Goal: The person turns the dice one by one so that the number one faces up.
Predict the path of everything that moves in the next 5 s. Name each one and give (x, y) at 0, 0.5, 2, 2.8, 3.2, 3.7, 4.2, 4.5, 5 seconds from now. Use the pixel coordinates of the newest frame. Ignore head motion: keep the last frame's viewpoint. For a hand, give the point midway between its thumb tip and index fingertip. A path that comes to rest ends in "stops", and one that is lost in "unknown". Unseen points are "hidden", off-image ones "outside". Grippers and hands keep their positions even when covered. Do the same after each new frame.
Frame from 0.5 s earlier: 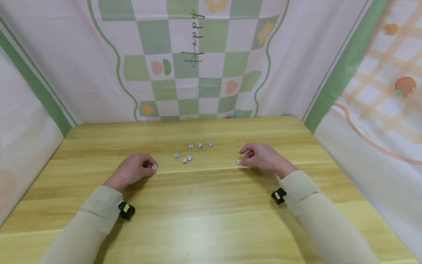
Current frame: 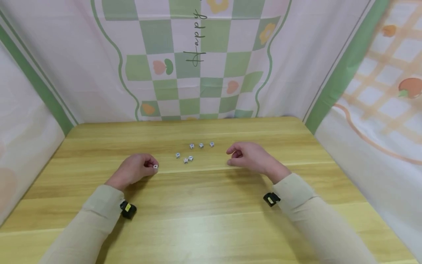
small white die: (191, 158) (191, 158) (191, 158) (196, 159) (198, 159) (201, 162) stops
right hand: (237, 158) (214, 157) (198, 159) (203, 161) (204, 159) (207, 162) stops

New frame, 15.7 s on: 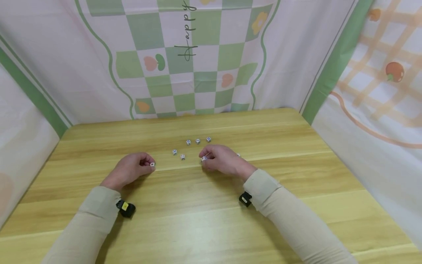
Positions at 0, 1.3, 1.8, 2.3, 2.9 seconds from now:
small white die: (204, 158) (241, 147) (243, 155) stops
right hand: (210, 160) (248, 149) (251, 157) stops

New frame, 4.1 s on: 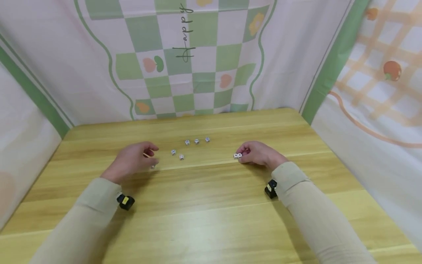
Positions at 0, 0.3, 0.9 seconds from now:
left hand: (167, 155) (180, 155) (190, 157)

